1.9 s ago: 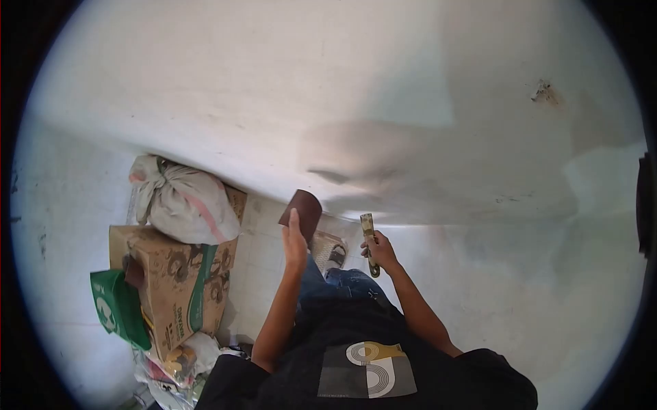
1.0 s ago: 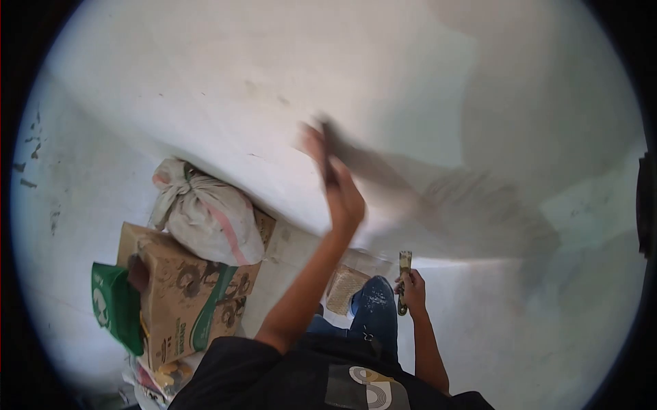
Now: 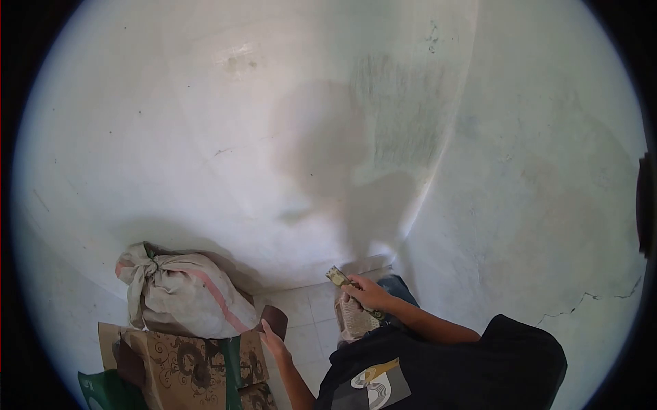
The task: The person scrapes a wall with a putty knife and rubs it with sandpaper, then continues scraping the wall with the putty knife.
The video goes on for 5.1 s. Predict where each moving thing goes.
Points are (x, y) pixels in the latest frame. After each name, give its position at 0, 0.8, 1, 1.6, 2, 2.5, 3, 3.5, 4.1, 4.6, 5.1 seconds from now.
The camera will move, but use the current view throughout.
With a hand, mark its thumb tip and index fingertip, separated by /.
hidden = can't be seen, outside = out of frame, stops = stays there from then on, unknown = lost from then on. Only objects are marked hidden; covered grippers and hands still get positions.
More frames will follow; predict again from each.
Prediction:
brown sandpaper sheet: (274, 321) (333, 340) (326, 355) (314, 386) (306, 390) (279, 315) (246, 57) (272, 67) (214, 75) (194, 61) (208, 64)
putty knife with yellow-green handle: (352, 290) (408, 307) (423, 306) (353, 344) (378, 320) (374, 219) (371, 161) (375, 142) (373, 155) (371, 166) (371, 169)
left hand: (263, 321)/(262, 323) (325, 341)/(318, 346) (319, 357)/(317, 359) (304, 389)/(306, 386) (296, 394)/(295, 390) (276, 314)/(271, 315) (261, 64)/(241, 61) (283, 69)/(258, 58) (229, 73)/(206, 81) (212, 64)/(190, 77) (226, 65)/(202, 79)
right hand: (344, 289)/(344, 289) (404, 307)/(403, 305) (414, 308)/(415, 308) (347, 350)/(349, 347) (374, 321)/(373, 325) (371, 203)/(364, 211) (369, 149)/(361, 156) (379, 132)/(370, 146) (375, 144)/(369, 157) (373, 157)/(367, 170) (374, 157)/(367, 170)

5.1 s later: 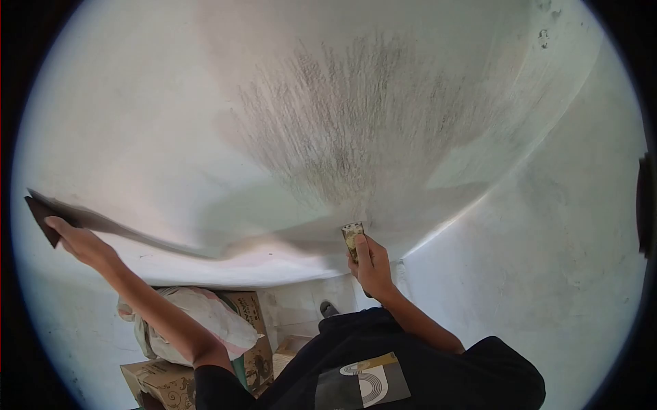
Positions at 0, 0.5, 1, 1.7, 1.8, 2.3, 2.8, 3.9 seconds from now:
brown sandpaper sheet: (43, 219) (49, 212) (28, 211) (30, 205) (44, 201) (28, 219) (37, 214) (41, 218)
putty knife with yellow-green handle: (357, 255) (361, 248) (366, 250) (368, 253) (372, 239) (369, 243) (365, 255) (367, 255)
left hand: (51, 219)/(58, 218) (59, 214)/(56, 208) (34, 210)/(33, 204) (39, 208)/(40, 203) (53, 204)/(48, 195) (35, 220)/(44, 212) (43, 218)/(47, 208) (49, 217)/(51, 211)
right hand: (362, 233)/(351, 252) (365, 227)/(353, 250) (368, 231)/(359, 250) (371, 230)/(361, 251) (377, 221)/(364, 245) (374, 225)/(363, 247) (369, 237)/(359, 256) (370, 237)/(361, 253)

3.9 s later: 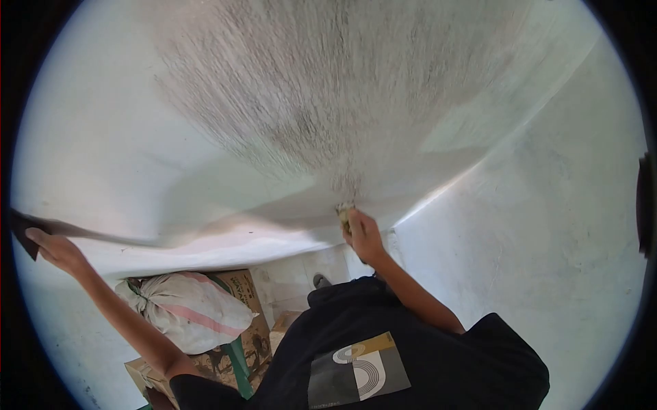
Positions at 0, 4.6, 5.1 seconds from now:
putty knife with yellow-green handle: (350, 229) (342, 217) (335, 216)
right hand: (353, 209)/(345, 227) (343, 203)/(337, 226) (341, 192)/(331, 221)

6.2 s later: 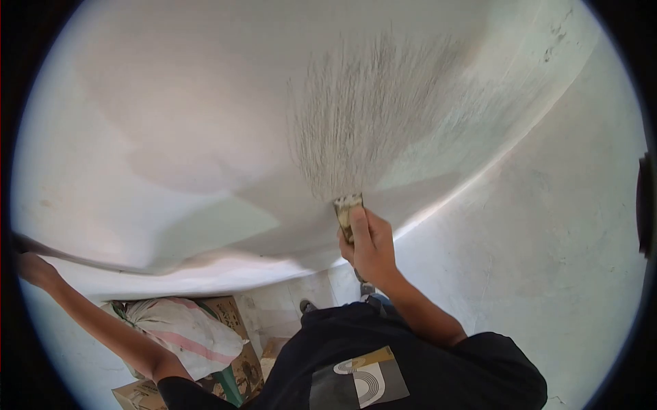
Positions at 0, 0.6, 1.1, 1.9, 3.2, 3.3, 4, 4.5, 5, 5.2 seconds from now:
brown sandpaper sheet: hidden hidden hidden hidden (230, 253) (239, 281) (300, 356) (339, 308) (357, 278) (365, 281)
putty knife with yellow-green handle: (351, 230) (350, 239) (362, 229) (360, 234) (341, 244) (340, 252) (358, 261) (354, 261) (362, 240) (362, 234)
right hand: (355, 219)/(344, 242) (356, 214)/(343, 244) (367, 202)/(352, 230) (362, 209)/(351, 235) (354, 209)/(340, 234) (350, 213)/(339, 238) (348, 233)/(346, 251) (351, 241)/(340, 253) (364, 221)/(351, 225) (363, 219)/(350, 230)

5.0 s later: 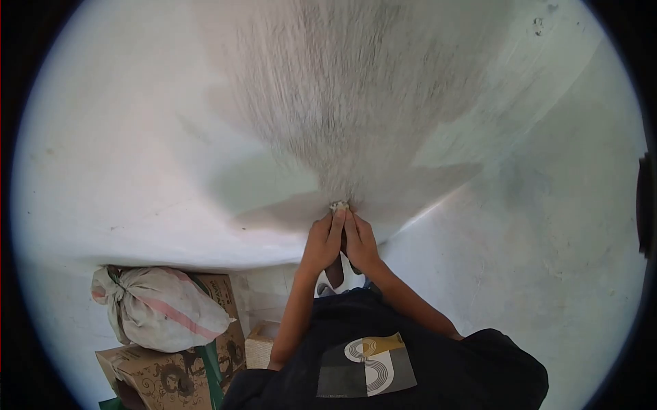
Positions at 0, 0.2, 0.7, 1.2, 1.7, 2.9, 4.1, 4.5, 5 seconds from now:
brown sandpaper sheet: (334, 270) (340, 274) (334, 263) (316, 271) (310, 271) (322, 281) (320, 294) (317, 283) (316, 257)
putty knife with yellow-green handle: (344, 233) (343, 226) (328, 224) (315, 219) (313, 206) (321, 236) (338, 232) (335, 239) (333, 238)
left hand: (341, 210)/(348, 216) (337, 207)/(344, 215) (321, 203)/(328, 212) (307, 200)/(309, 204) (305, 188)/(306, 198) (315, 216)/(317, 222) (330, 274)/(325, 269) (325, 287)/(323, 258) (319, 240)/(304, 227)
right hand: (348, 214)/(336, 216) (345, 211)/(332, 220) (331, 202)/(324, 212) (323, 196)/(307, 211) (319, 183)/(300, 206) (325, 216)/(310, 225) (343, 212)/(332, 232) (341, 218)/(331, 239) (338, 219)/(327, 235)

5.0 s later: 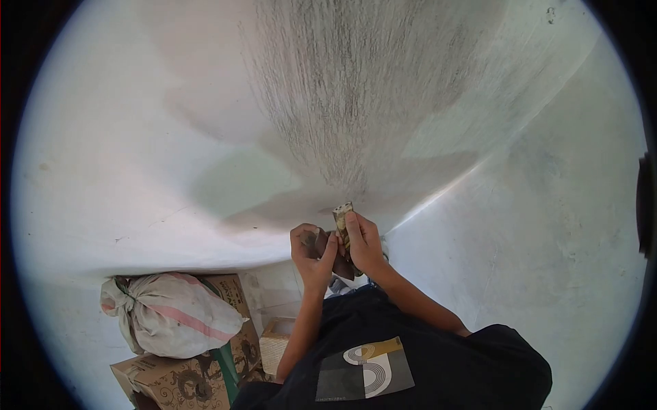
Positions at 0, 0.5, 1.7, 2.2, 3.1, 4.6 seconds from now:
brown sandpaper sheet: (331, 254) (331, 227) (317, 222) (299, 219) (276, 207) (297, 219)
putty knife with yellow-green handle: (346, 234) (348, 228) (337, 220) (322, 214) (313, 207) (327, 220)
left hand: (331, 236)/(316, 224) (346, 215)/(346, 218) (328, 202)/(333, 204) (324, 216)/(328, 218) (308, 198)/(308, 195) (307, 194)/(321, 201)
right hand: (350, 214)/(340, 231) (349, 211)/(340, 224) (336, 204)/(331, 214) (321, 198)/(315, 209) (315, 176)/(300, 200) (324, 188)/(320, 208)

